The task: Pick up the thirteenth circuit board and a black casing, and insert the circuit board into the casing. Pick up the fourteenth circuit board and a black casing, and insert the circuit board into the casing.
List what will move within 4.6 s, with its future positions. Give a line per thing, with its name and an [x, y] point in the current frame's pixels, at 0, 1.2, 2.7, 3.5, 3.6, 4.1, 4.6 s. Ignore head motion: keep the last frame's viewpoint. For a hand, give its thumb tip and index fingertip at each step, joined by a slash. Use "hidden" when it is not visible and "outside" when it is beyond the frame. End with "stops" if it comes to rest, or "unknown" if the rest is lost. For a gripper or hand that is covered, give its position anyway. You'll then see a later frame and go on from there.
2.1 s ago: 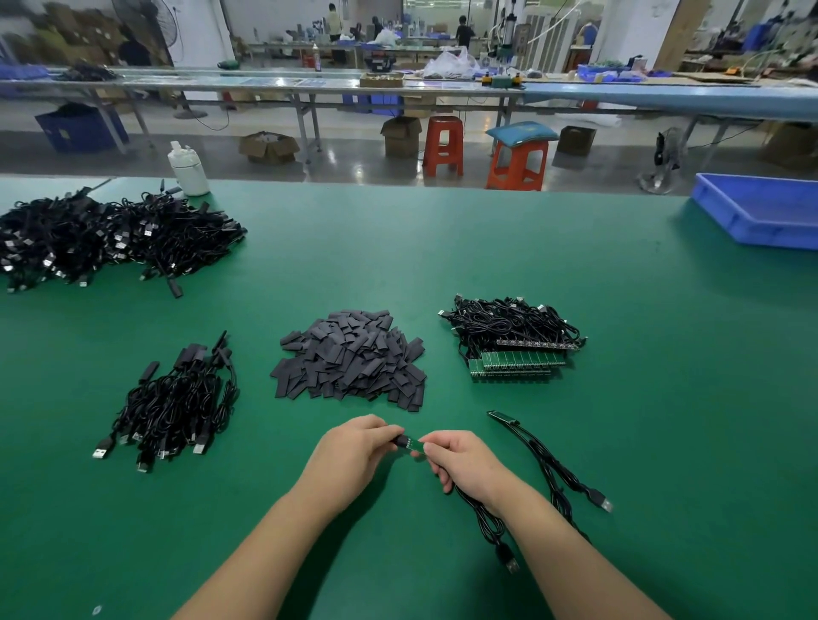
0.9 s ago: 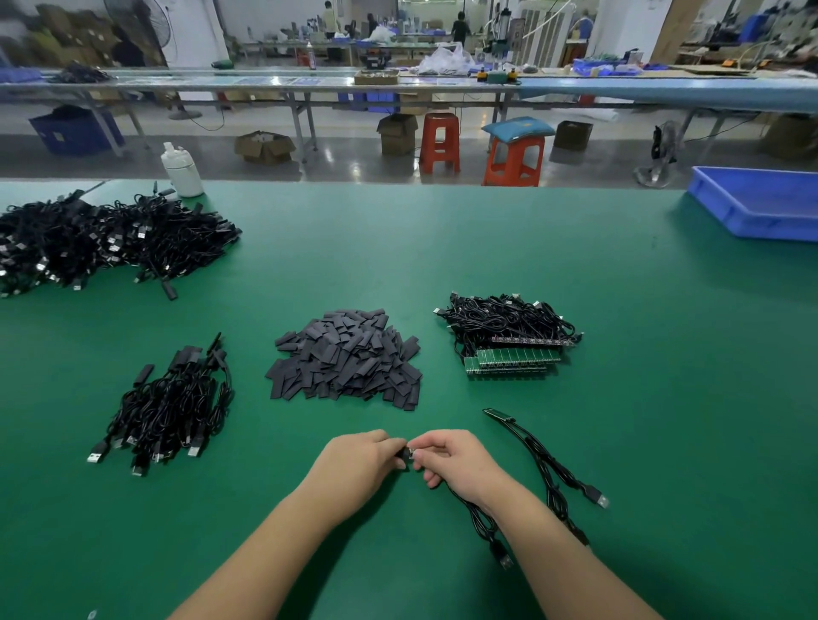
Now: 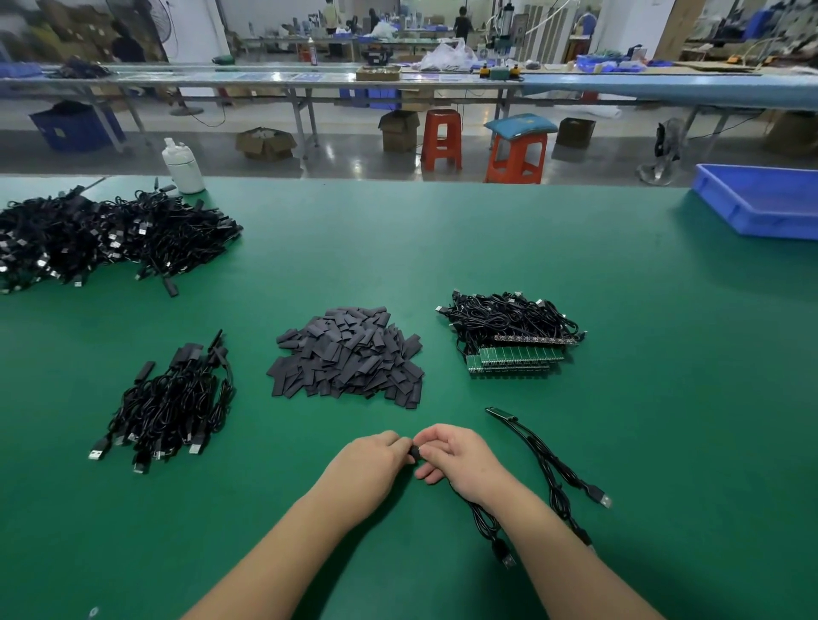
black USB cable with circuit board: [553, 484] [553, 484] [553, 484] [553, 484] [553, 484] [531, 491] [509, 498]
small black casing: [413, 451] [420, 424] hidden hidden hidden hidden hidden
left hand: [409, 453]/[409, 445] [416, 435]/[423, 390] [209, 377]/[203, 370] [388, 436]/[394, 407] [389, 434]/[393, 408] [406, 423]/[405, 413] [452, 415]/[450, 422]
right hand: [423, 450]/[414, 449] [431, 437]/[429, 419] [448, 437]/[447, 420] [453, 437]/[453, 418] [455, 427]/[455, 413] [483, 413]/[485, 410] [460, 416]/[455, 405]

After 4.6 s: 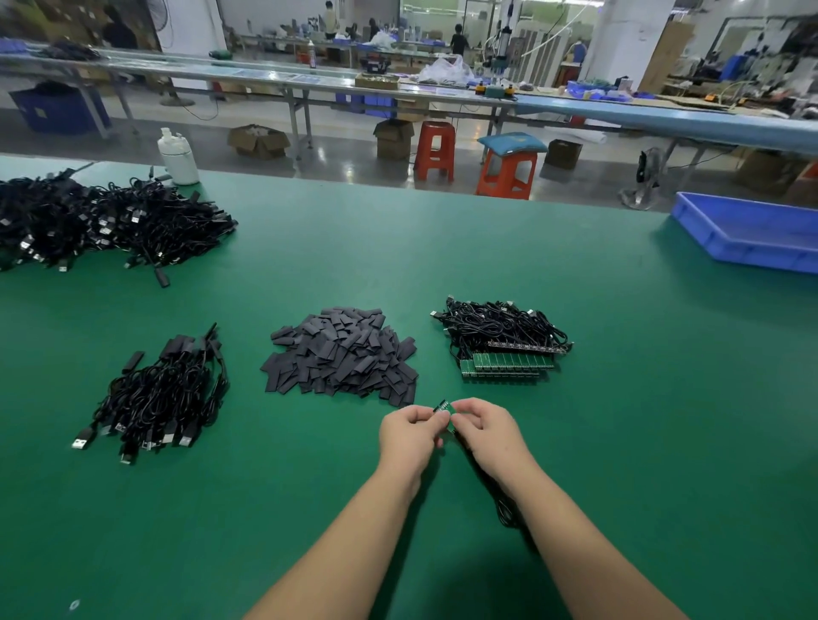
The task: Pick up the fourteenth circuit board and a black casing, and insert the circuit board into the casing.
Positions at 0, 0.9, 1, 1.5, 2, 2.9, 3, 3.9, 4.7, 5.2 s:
black USB cable with circuit board: [498, 499] [474, 491] [458, 488] [451, 494] [453, 507] [456, 512] stops
black USB cable with circuit board: hidden [468, 410] [487, 406] [531, 454] stops
small black casing: hidden hidden hidden hidden hidden hidden [354, 381] [389, 443] stops
left hand: [447, 416]/[445, 423] [421, 419]/[422, 429] [402, 415]/[404, 425] [410, 414]/[409, 412] [397, 393]/[394, 406] [346, 364]/[341, 355] [361, 383]/[361, 369] [384, 448]/[393, 436] [388, 451]/[400, 432] [393, 446]/[398, 434]
right hand: [454, 417]/[449, 407] [472, 417]/[461, 414] [495, 409]/[485, 404] [451, 414]/[444, 413] [424, 430]/[415, 428] [427, 438]/[417, 423] [427, 438]/[416, 426] [416, 448]/[411, 442] stops

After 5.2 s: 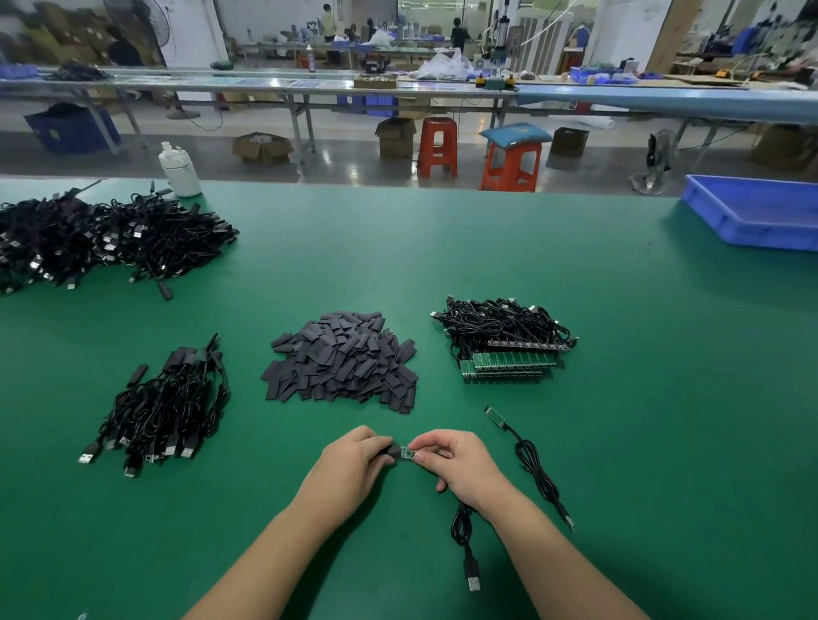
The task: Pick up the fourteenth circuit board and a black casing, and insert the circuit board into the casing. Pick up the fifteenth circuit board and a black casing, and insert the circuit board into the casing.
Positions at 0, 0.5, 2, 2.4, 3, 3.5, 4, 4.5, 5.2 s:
black USB cable with circuit board: [461, 519] [462, 520] [462, 521] [462, 521] [455, 506] [426, 454] [270, 375] [203, 399] hidden
black USB cable with circuit board: [530, 461] [530, 461] [530, 461] [530, 461] [530, 461] [542, 477] [553, 493] [552, 494] [548, 487]
small black casing: [394, 451] [395, 453] [410, 452] [415, 453] [429, 414] [444, 383] hidden hidden hidden
left hand: [392, 452]/[397, 439] [388, 451]/[397, 443] [405, 456]/[410, 445] [407, 461]/[412, 449] [411, 434]/[403, 406] [417, 461]/[415, 463] [277, 376]/[278, 370] [206, 388]/[182, 385] [364, 398]/[361, 369]
right hand: [414, 457]/[408, 450] [415, 456]/[407, 451] [423, 452]/[410, 439] [425, 452]/[413, 436] [439, 430]/[429, 414] [439, 399]/[431, 388] [492, 426]/[502, 418] [488, 437]/[492, 426] [489, 445]/[483, 430]

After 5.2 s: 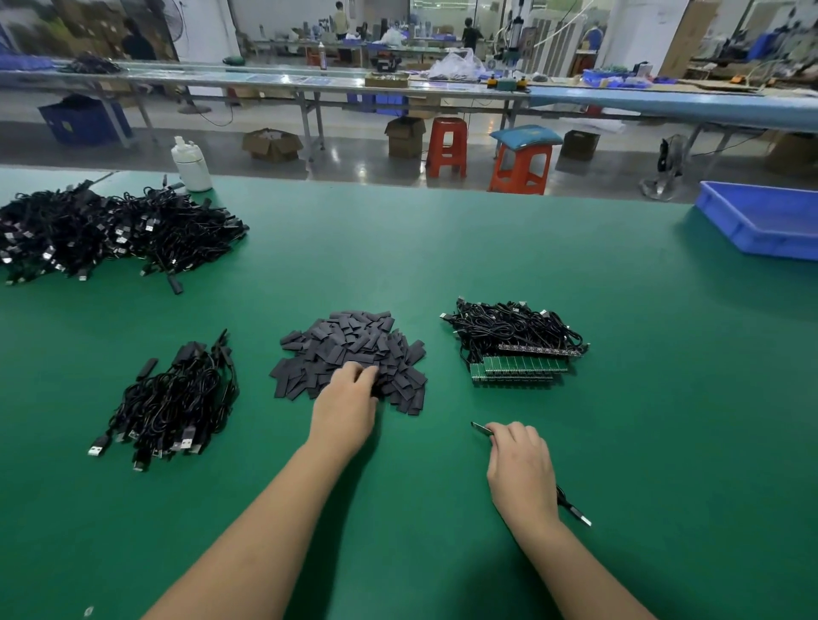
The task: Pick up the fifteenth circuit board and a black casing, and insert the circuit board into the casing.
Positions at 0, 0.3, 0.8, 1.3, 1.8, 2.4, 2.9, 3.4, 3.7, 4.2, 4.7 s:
black USB cable with circuit board: [559, 495] [559, 495] [559, 495] [559, 496] [560, 496] [557, 492] [545, 479] [491, 492] [485, 490] stops
small black casing: hidden hidden hidden hidden [363, 392] [412, 443] [409, 444] [407, 447] [409, 448] [412, 450] [419, 456]
left hand: [373, 398]/[371, 369] [363, 390]/[357, 390] [356, 391]/[361, 380] [369, 392]/[364, 374] [368, 395]/[366, 379] [423, 447]/[419, 436] [420, 443]/[411, 450] [404, 452]/[406, 423] [385, 446]/[389, 441] [409, 449]/[415, 436] [417, 455]/[424, 446]
right hand: [498, 450]/[492, 435] [497, 446]/[489, 430] [497, 448]/[490, 434] [497, 448]/[491, 432] [495, 446]/[489, 435] [492, 453]/[482, 431] [466, 438]/[460, 428] [451, 443]/[434, 440] [444, 457]/[434, 447] stops

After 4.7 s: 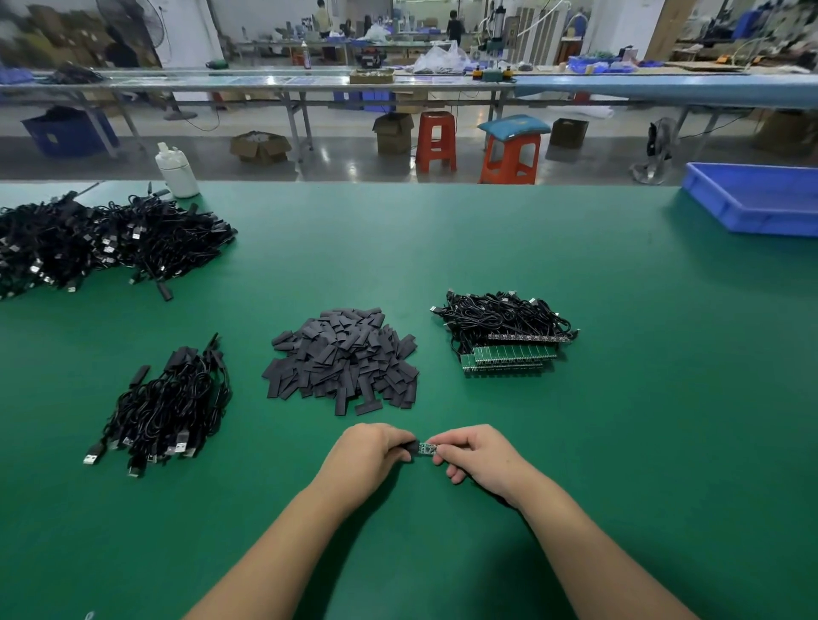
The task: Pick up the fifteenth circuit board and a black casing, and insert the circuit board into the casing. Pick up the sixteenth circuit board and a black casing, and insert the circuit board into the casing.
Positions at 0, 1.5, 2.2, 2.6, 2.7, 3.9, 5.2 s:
black USB cable with circuit board: [476, 479] [475, 482] [476, 482] [476, 480] [475, 480] [351, 416] [201, 389]
small black casing: [412, 447] [428, 450] [434, 444] [441, 443] [442, 443] hidden [209, 360]
left hand: [409, 447]/[417, 438] [428, 450]/[434, 445] [430, 441]/[439, 432] [434, 443]/[443, 429] [427, 444]/[438, 428] [356, 399]/[355, 382] [180, 393]/[191, 380]
right hand: [440, 451]/[426, 444] [440, 453]/[429, 429] [444, 447]/[420, 437] [447, 444]/[423, 434] [447, 443]/[423, 432] [474, 423]/[475, 403] [485, 437]/[486, 417]

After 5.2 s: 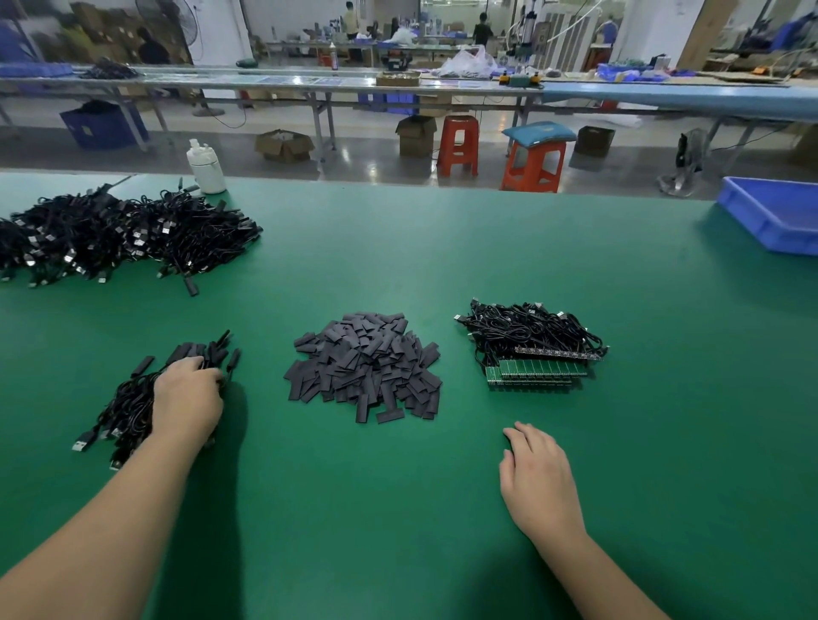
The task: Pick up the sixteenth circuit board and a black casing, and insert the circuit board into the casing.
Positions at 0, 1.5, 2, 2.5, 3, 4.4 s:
green circuit board strip with cables: [543, 340] [528, 321] [548, 248] [580, 454] [544, 458] [544, 490]
left hand: [203, 391]/[214, 378] [400, 416]/[374, 387] [400, 415]/[374, 388] [399, 417]/[375, 389] [399, 417]/[375, 390] [526, 446]/[511, 407]
right hand: [509, 454]/[510, 432] [548, 321]/[537, 315] [571, 211]/[563, 197] [550, 382]/[544, 387] [511, 400]/[505, 398] [554, 459]/[557, 414]

